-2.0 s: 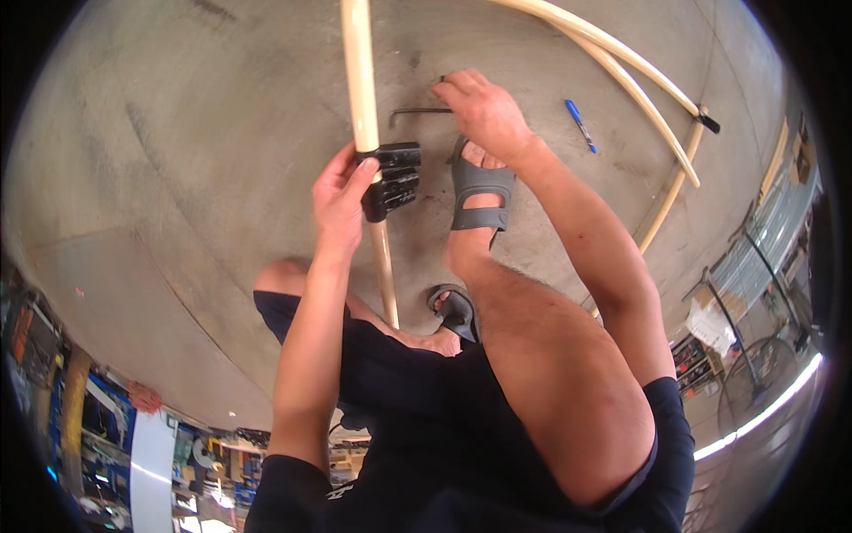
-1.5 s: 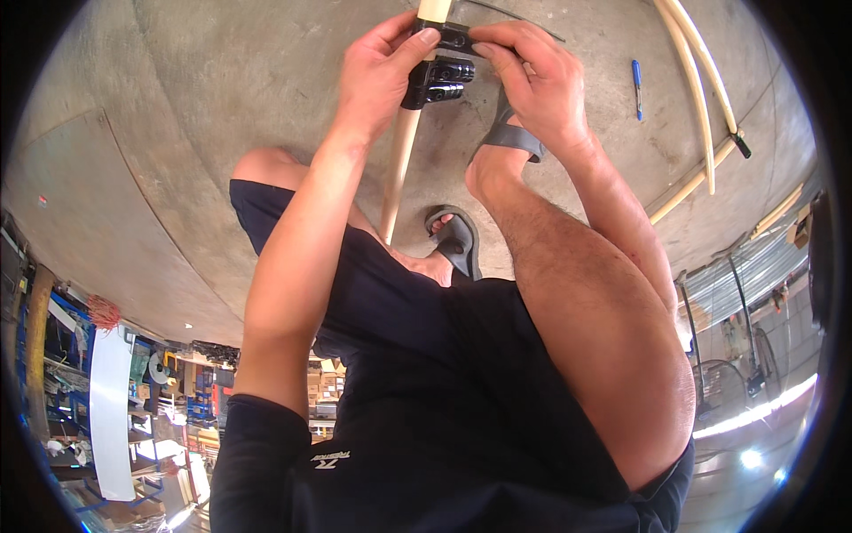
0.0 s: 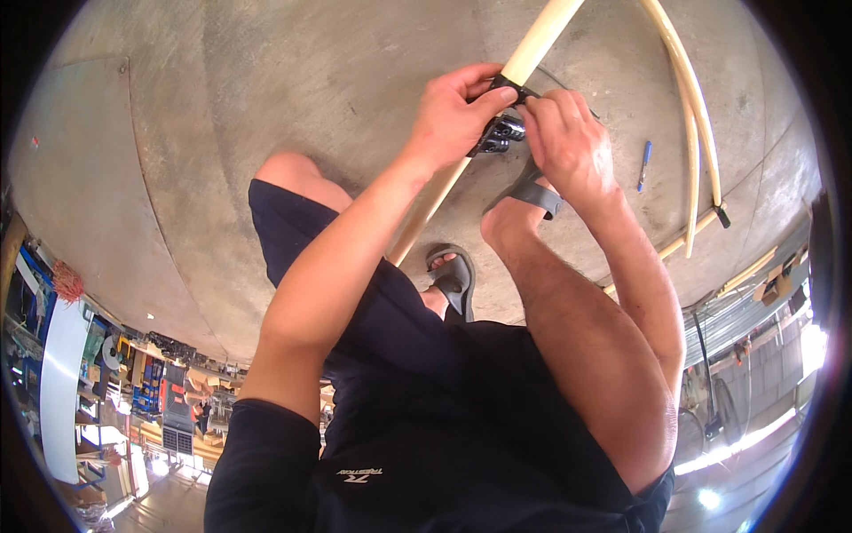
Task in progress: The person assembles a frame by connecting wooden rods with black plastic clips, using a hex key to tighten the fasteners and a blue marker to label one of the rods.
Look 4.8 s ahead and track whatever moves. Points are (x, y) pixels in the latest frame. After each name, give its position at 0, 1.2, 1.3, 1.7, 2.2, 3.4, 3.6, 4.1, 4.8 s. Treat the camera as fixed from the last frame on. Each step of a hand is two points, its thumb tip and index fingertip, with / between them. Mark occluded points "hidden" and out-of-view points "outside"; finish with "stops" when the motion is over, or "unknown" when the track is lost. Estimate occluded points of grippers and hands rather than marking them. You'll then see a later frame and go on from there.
long wooden rod with black clips: (437, 193) (434, 209) (435, 208) (434, 211) (434, 210) (428, 216) (435, 204) (438, 195) (434, 196)
metal hex key: (562, 85) (602, 164) (602, 165) (584, 158) (559, 153) (550, 169) (548, 173) (585, 147) (609, 130)
left hand: (511, 92)/(509, 73) (517, 117)/(500, 67) (516, 116)/(500, 68) (510, 114)/(501, 70) (521, 120)/(504, 76) (512, 118)/(499, 76) (509, 115)/(492, 74) (499, 110)/(484, 69) (381, 99)/(362, 60)
right hand: (529, 115)/(537, 112) (586, 160)/(587, 141) (578, 159)/(581, 141) (566, 148)/(568, 128) (541, 141)/(558, 132) (542, 151)/(554, 152) (534, 159)/(533, 144) (537, 165)/(550, 157) (603, 149)/(611, 155)

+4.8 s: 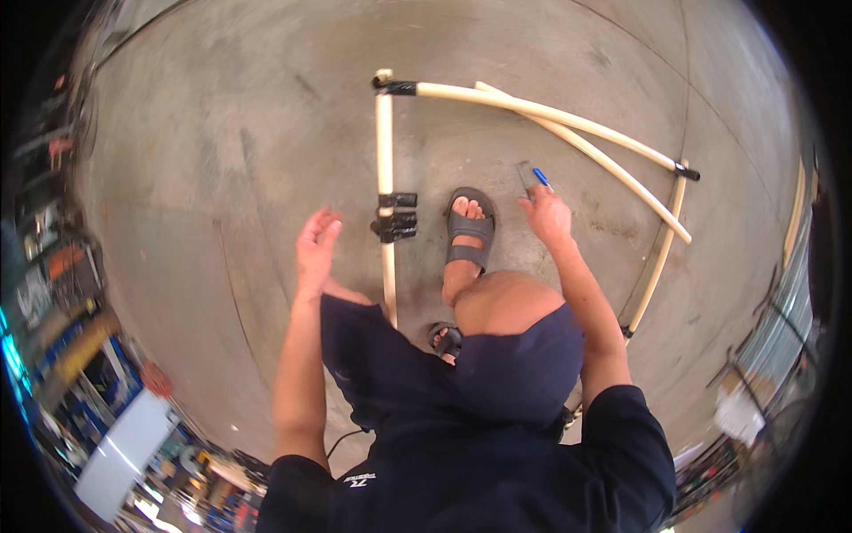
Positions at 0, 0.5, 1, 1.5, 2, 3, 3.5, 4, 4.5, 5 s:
long wooden rod with black clips: (389, 273) (414, 270) (408, 284) (403, 296) (404, 284) (409, 300) stops
metal hex key: (524, 184) (552, 174) stops
blue marker: (545, 181) (545, 181) (545, 181) (545, 181) (545, 181) (466, 285) (390, 346) (391, 324) (401, 329) (403, 331)
left hand: (338, 225)/(330, 209) (394, 328)/(390, 322) (406, 342)/(401, 340) (407, 344)/(398, 343) (407, 333)/(389, 325) (439, 328)/(423, 316) (418, 350)/(426, 345) (419, 355)/(426, 347) (415, 359)/(414, 346) (416, 360)/(414, 346)
right hand: (522, 201)/(534, 201) (454, 211)/(455, 196) (416, 208)/(413, 216) (427, 237)/(433, 220) (415, 209)/(380, 219) (474, 273)/(467, 266) (395, 348)/(405, 343) (395, 324)/(393, 320) (405, 326)/(397, 324) (405, 327)/(398, 327)

